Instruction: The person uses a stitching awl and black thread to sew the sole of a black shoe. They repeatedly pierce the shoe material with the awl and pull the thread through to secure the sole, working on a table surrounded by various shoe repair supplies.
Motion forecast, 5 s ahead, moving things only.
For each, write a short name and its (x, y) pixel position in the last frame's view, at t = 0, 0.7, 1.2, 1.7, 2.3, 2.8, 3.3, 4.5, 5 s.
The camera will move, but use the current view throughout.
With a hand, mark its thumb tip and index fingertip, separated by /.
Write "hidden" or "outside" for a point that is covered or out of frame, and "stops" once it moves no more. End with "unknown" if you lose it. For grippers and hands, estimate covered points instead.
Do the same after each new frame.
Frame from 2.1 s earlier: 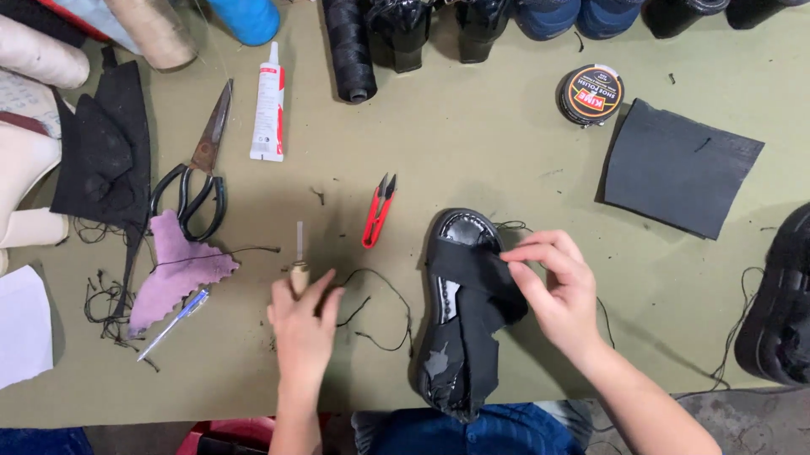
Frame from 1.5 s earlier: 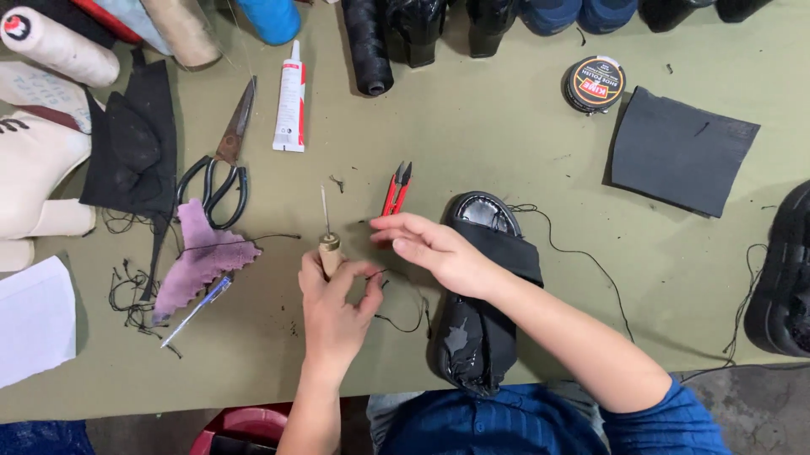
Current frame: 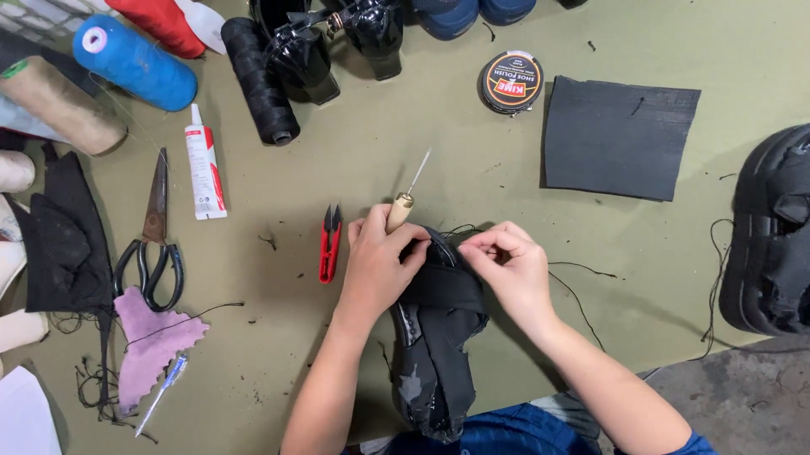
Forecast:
wooden-handled stitching awl: (401, 209) (387, 202) (266, 141) (272, 207) (282, 208) stops
red thread snips: (329, 245) (329, 245) (329, 245) (329, 245) (344, 257) (402, 272) hidden (341, 291) (308, 330)
long black stitching thread: (563, 286) (550, 286) (380, 203) (454, 209) (457, 211) (449, 212) (438, 223) (454, 217) (452, 236)
left hand: (424, 243)/(422, 239) (430, 243)/(421, 243) (325, 161)/(322, 170) (306, 228)/(280, 198) (349, 274)/(344, 247) (421, 270)/(427, 265) (453, 266)/(454, 249) (358, 289)/(352, 259) (442, 305)/(446, 269)
right hand: (463, 250)/(465, 249) (421, 235)/(413, 217) (461, 257)/(450, 240) (488, 209)/(479, 193) (467, 236)/(465, 221) (461, 260)/(453, 230) (455, 273)/(443, 235) (468, 263)/(453, 229) (459, 308)/(435, 300)

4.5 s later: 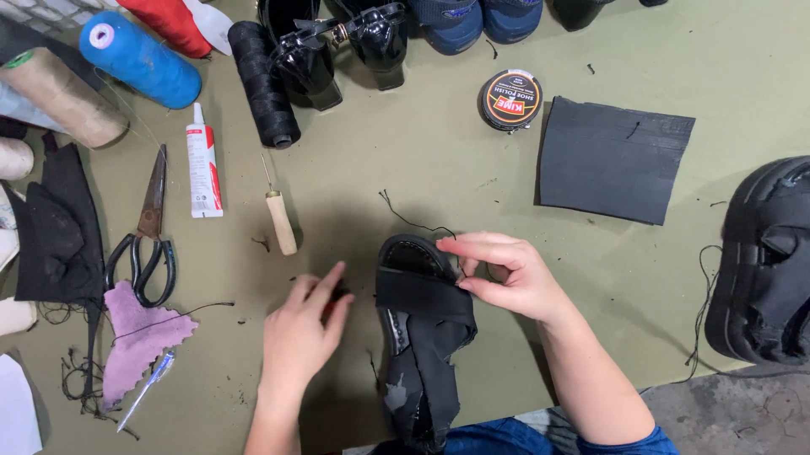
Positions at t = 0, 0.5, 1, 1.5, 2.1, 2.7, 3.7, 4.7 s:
red thread snips: (332, 298) (299, 329) stops
long black stitching thread: (445, 233) (443, 251) (455, 246) (536, 296) stops
left hand: (347, 298)/(343, 267) (428, 320)/(434, 285) (374, 259)/(378, 255) (402, 243)/(405, 244) (404, 247)/(404, 249) (405, 243)/(405, 250) (412, 244)/(406, 258) (411, 248)/(409, 252)
right hand: (457, 279)/(444, 245) (446, 324)/(422, 315) (464, 221)/(456, 200) (424, 261)/(425, 257) (426, 257)/(429, 256) stops

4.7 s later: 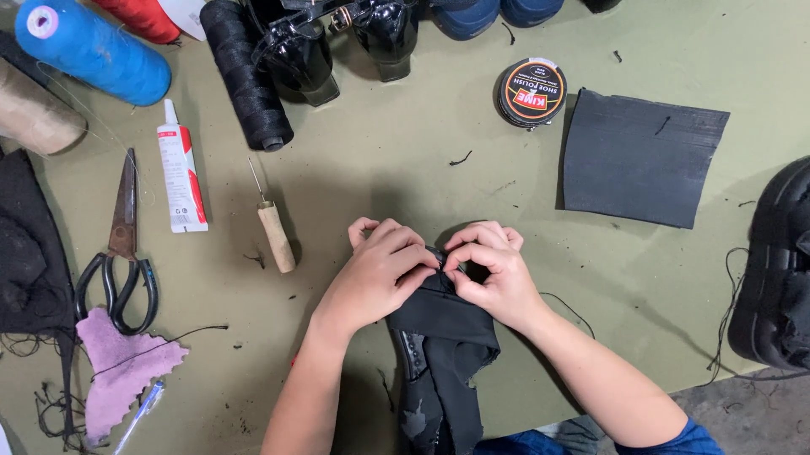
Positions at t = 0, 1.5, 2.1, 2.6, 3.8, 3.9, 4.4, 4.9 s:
long black stitching thread: (566, 306) (494, 279) (515, 264) (511, 263) (491, 258) (486, 258) (490, 302) (486, 262)
left hand: (429, 265)/(428, 270) (423, 278)/(437, 227) (400, 269)/(440, 234) (426, 269)/(455, 254) (437, 263)/(448, 245) (434, 264)/(445, 244) (442, 274)/(447, 259) (449, 276)/(452, 261)
right hand: (449, 273)/(450, 273) (576, 284)/(573, 281) (576, 367)/(581, 360) (573, 350)/(528, 356) (489, 261)/(488, 249) (489, 260)/(490, 243) (501, 271)/(502, 284) (525, 263)/(531, 274)

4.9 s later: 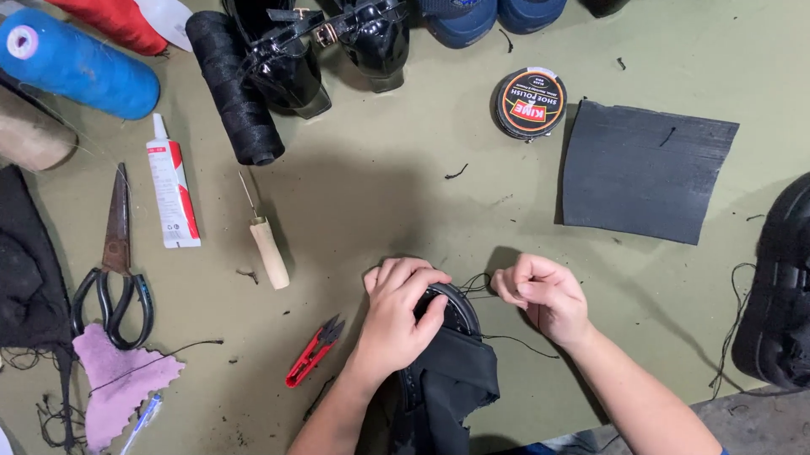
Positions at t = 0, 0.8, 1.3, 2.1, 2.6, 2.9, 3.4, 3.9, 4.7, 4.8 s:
black strapped sandal with worn insole: (442, 383) (443, 377) (447, 384) (445, 384) (446, 386) (446, 387) (441, 388) (436, 425) (433, 448) (433, 449)
long black stitching thread: (481, 286) (485, 295) (481, 298) (499, 306) (515, 306) (518, 306) (515, 290) (598, 352) (474, 381) (474, 381)
left hand: (444, 299)/(447, 283) (453, 309)/(449, 284) (458, 316)/(457, 287) (457, 311)/(456, 292) (455, 312)/(455, 294) (456, 313)/(455, 294) (422, 325)/(450, 293) (416, 356)/(437, 319) (405, 375)/(430, 344) (404, 375)/(431, 344)
right hand: (521, 287)/(529, 297) (555, 306)/(562, 307) (487, 312)/(490, 308) (540, 313)/(516, 312) (577, 313)/(555, 312) (579, 309)/(558, 310) (569, 283)/(541, 267) (478, 340)/(477, 347) (495, 333)/(496, 359) (496, 333)/(496, 360)

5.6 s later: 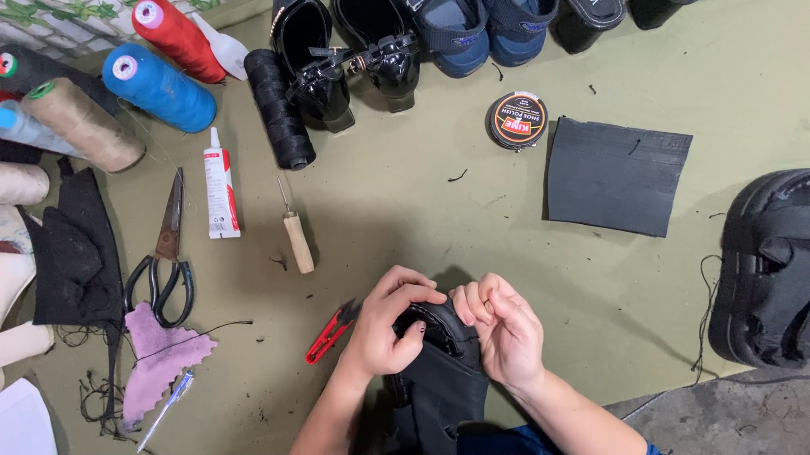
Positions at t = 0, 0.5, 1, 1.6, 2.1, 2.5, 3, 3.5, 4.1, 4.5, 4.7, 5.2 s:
red thread snips: (330, 332) (330, 332) (330, 332) (330, 332) (330, 332) (328, 335) (325, 337) (385, 311) (397, 287) (405, 286) stops
black strapped sandal with worn insole: (439, 389) (439, 389) (441, 387) (426, 371) (427, 363) stops
long black stitching thread: (475, 335) (474, 334) (476, 333) (568, 263) (593, 260) (601, 257) (590, 261) stops
left hand: (418, 322)/(439, 300) (419, 322)/(440, 300) (418, 321)/(441, 297) (401, 298)/(416, 277) (409, 284)/(419, 263) (358, 304)/(358, 279) (331, 342)/(318, 320) (392, 314)/(378, 280) (401, 296)/(401, 272) (410, 290)/(412, 268) stops
right hand: (494, 290)/(494, 314) (494, 290)/(496, 314) (495, 291)/(501, 311) (636, 268)/(662, 253) (457, 305)/(453, 292) (512, 284)/(508, 282) (424, 289)/(417, 276) (431, 271)/(434, 280) (425, 273)/(427, 275) stops

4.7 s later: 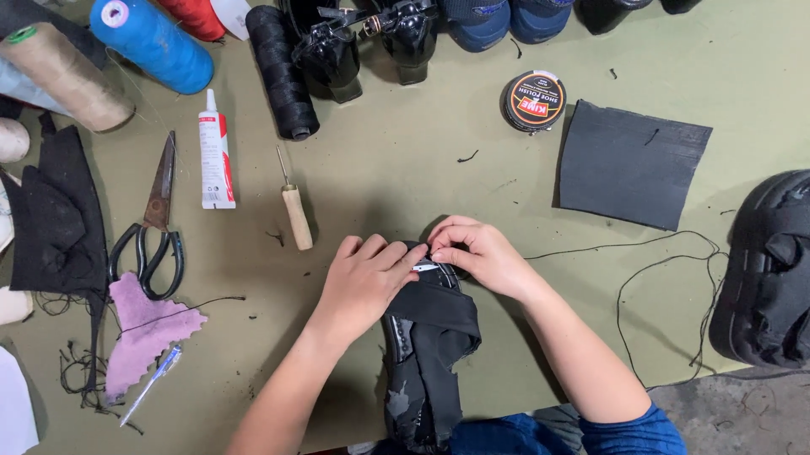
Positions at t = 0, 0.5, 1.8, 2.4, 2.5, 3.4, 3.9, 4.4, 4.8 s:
red thread snips: (413, 269) (416, 267) hidden (369, 257) (373, 259) (321, 281) (303, 310) stops
left hand: (418, 269)/(418, 249) (422, 273)/(422, 248) (416, 273)/(414, 246) (403, 265)/(377, 236) (402, 263)/(382, 239) (337, 274)/(346, 257) (375, 311)/(379, 288) (435, 284)/(425, 294) (268, 262)/(269, 243)
right hand: (431, 255)/(436, 259) (432, 256)/(436, 259) (449, 228)/(446, 236) (453, 281)/(456, 278) (456, 274)/(458, 279) outside (449, 365)/(477, 305) (439, 368)/(436, 351) (429, 400)/(425, 355)

